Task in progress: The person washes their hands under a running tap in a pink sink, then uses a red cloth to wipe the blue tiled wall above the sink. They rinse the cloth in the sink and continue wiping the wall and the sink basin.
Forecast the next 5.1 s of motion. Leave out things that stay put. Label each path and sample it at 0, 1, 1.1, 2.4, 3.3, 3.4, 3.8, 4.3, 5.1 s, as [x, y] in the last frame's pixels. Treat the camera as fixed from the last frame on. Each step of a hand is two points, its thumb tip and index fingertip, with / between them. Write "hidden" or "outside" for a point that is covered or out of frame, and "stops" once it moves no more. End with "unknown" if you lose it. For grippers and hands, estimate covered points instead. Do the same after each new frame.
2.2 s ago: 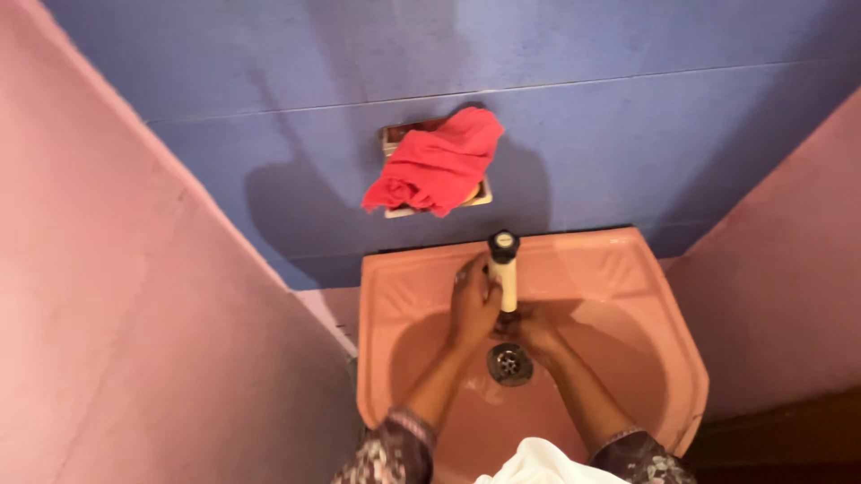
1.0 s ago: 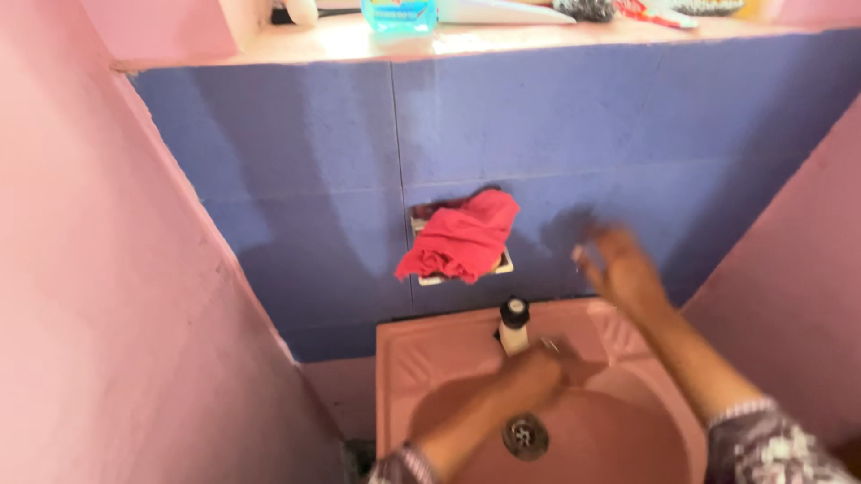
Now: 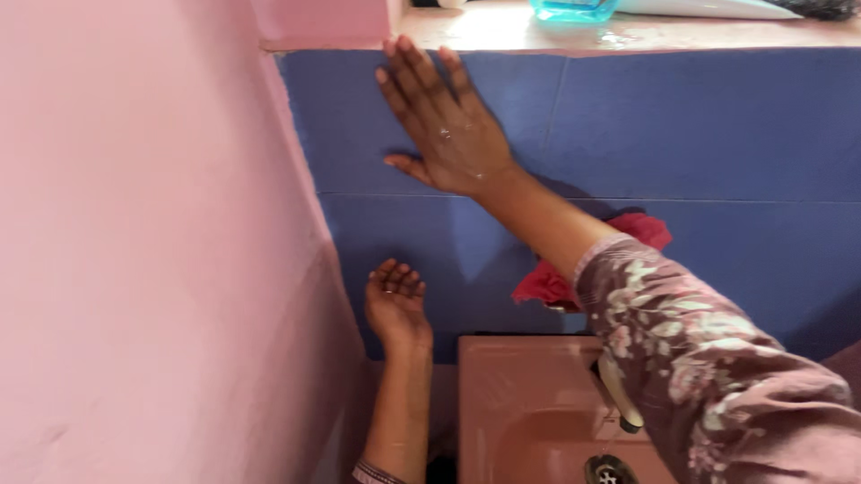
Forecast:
left hand: [373, 275]/[393, 265] [524, 382]/[532, 388] [601, 395]/[609, 372] [614, 373]/[615, 349] [645, 361]/[646, 323] [641, 364]/[647, 329] [636, 366]/[650, 337] [572, 395]/[577, 399] [390, 359]/[411, 352]
right hand: [380, 162]/[378, 67] [594, 396]/[532, 401] [643, 433]/[580, 425] [613, 429]/[613, 430] [613, 448]/[611, 443] [616, 445]/[614, 439] [620, 442]/[616, 438] [604, 448]/[604, 447] [398, 183]/[426, 161]

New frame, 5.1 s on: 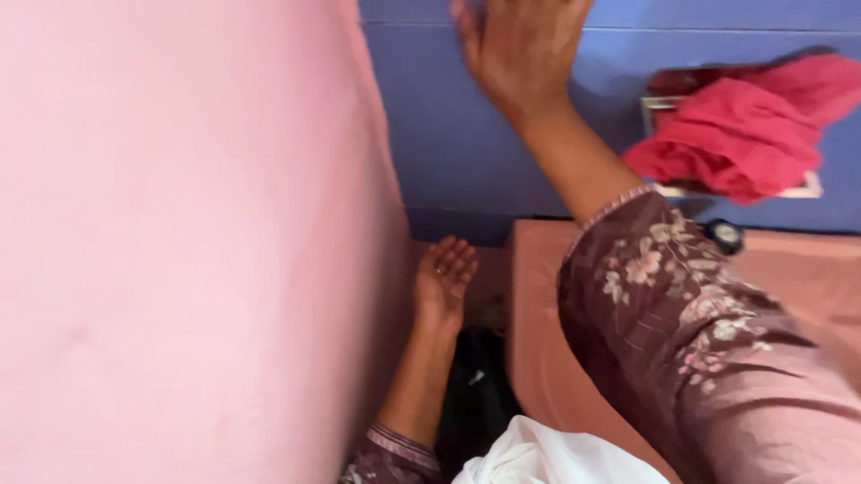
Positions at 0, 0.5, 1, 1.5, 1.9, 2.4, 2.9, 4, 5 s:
left hand: [434, 248]/[455, 242] [439, 278]/[461, 270] [551, 294]/[572, 298] [595, 331]/[614, 341] [542, 289]/[557, 289] [482, 298]/[499, 298] [548, 301]/[562, 307] [577, 261]/[595, 259] [589, 309]/[603, 313]
right hand: [467, 26]/outside [466, 265]/[473, 249] [666, 338]/[653, 320] [638, 331]/[645, 334] [618, 236]/[627, 221] [595, 154]/[639, 137] [630, 322]/[626, 311] [629, 236]/[641, 236] [645, 319]/[637, 311]

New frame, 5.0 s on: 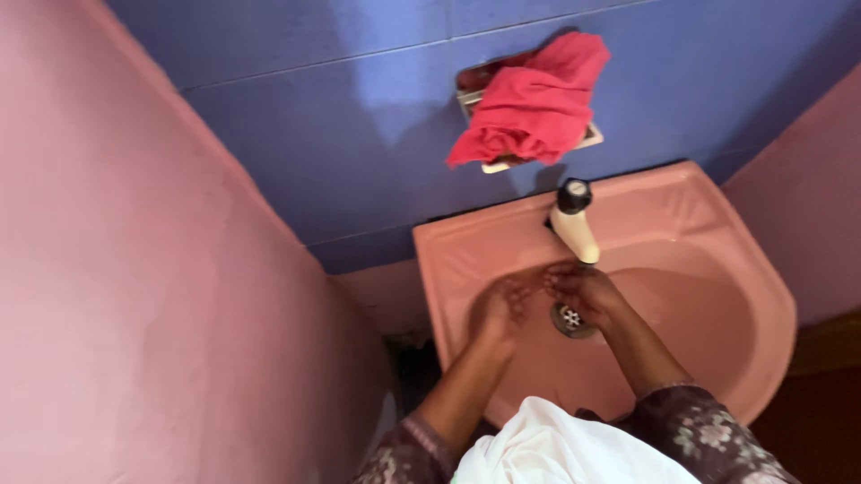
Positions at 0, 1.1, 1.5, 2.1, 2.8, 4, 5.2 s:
left hand: [505, 282]/[518, 282] [553, 270]/[563, 268] [569, 228]/[570, 219] [589, 218]/[565, 181] [589, 214]/[566, 179] [554, 266]/[552, 257] [546, 279]/[555, 278]
right hand: [554, 275]/[547, 270] [593, 253]/[595, 229] [637, 217]/[659, 186] [647, 219]/[659, 194] [616, 282]/[612, 272] [565, 293]/[558, 286] [645, 259]/[641, 243]

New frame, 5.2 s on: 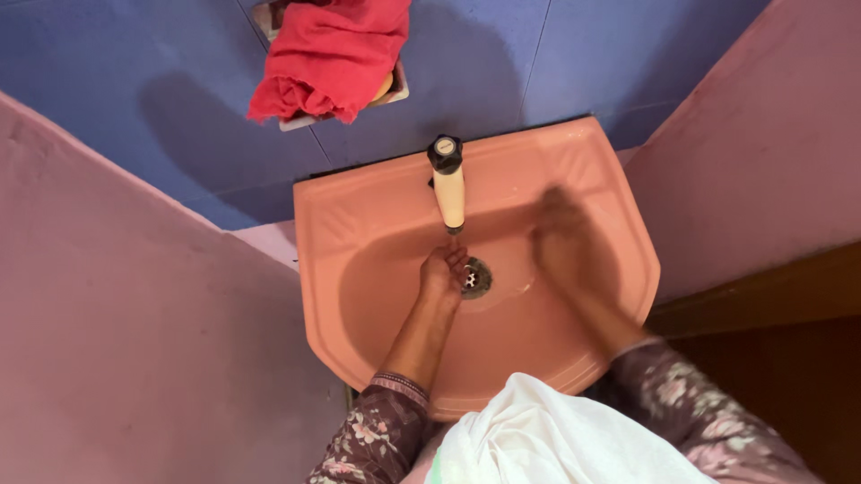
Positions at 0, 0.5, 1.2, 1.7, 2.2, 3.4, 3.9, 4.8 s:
left hand: [446, 245]/[455, 243] [449, 231]/[461, 224] [428, 242]/[440, 245] [460, 235]/[474, 235] [423, 247]/[436, 240] [383, 235]/[379, 205] [428, 223]/[422, 182] [453, 242]/[473, 244]
right hand: [524, 222]/[523, 205] [483, 221]/[469, 217] [450, 257]/[443, 246] [465, 239]/[470, 236] [458, 259]/[451, 254] [460, 271]/[457, 250] [463, 242]/[451, 233] [451, 235]/[455, 233]

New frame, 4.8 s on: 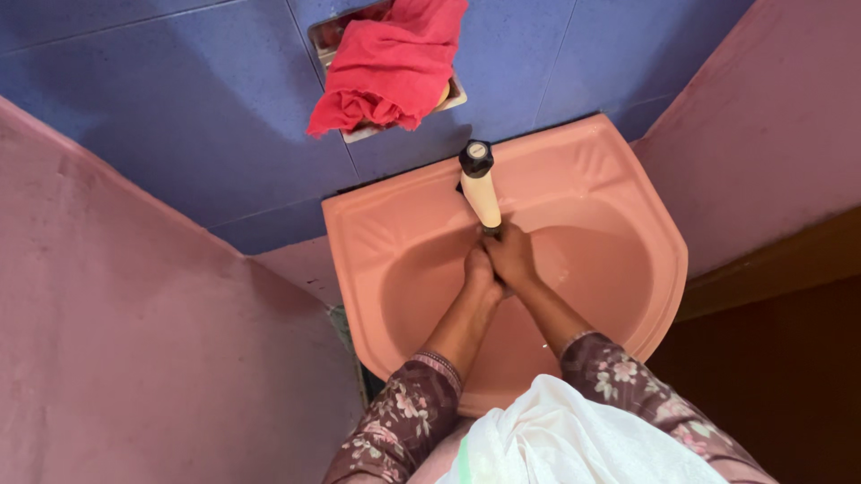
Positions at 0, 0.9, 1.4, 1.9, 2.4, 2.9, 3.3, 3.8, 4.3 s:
left hand: [483, 238]/[502, 239] [446, 237]/[460, 242] [470, 242]/[477, 251] [489, 240]/[497, 234] [477, 237]/[488, 231] [481, 182]/[469, 147] [504, 159]/[496, 151] [496, 167]/[509, 148] [493, 141]/[491, 133]
right hand: [484, 230]/[487, 229] [462, 223]/[459, 190] [503, 229]/[486, 231] [532, 165]/[521, 166] [487, 151]/[461, 140] [496, 246]/[488, 233] [543, 190]/[532, 183] [500, 229]/[505, 193] [478, 260]/[470, 259]

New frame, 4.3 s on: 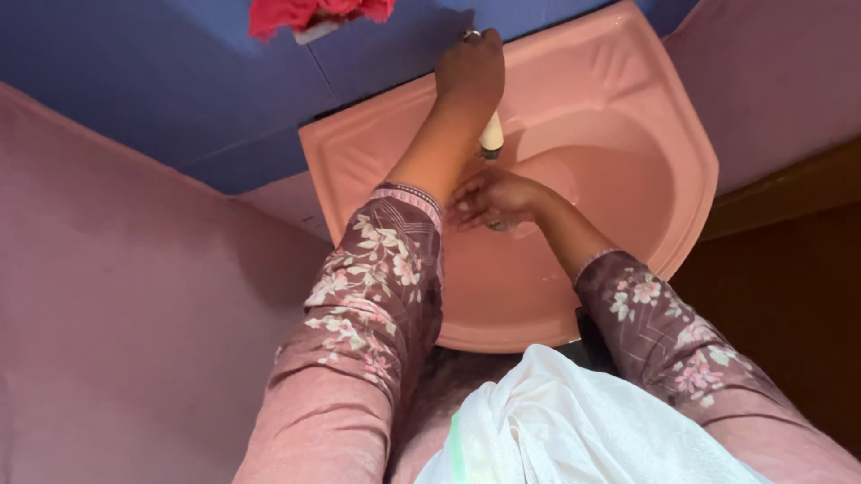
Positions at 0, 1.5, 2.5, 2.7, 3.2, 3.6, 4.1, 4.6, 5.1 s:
red cloth: [320, 13] [320, 13] outside outside outside outside outside outside outside
left hand: [486, 59]/[483, 49] [425, 120]/[419, 103] outside outside outside outside outside outside outside
right hand: [470, 199]/[461, 198] outside outside outside outside outside outside outside outside

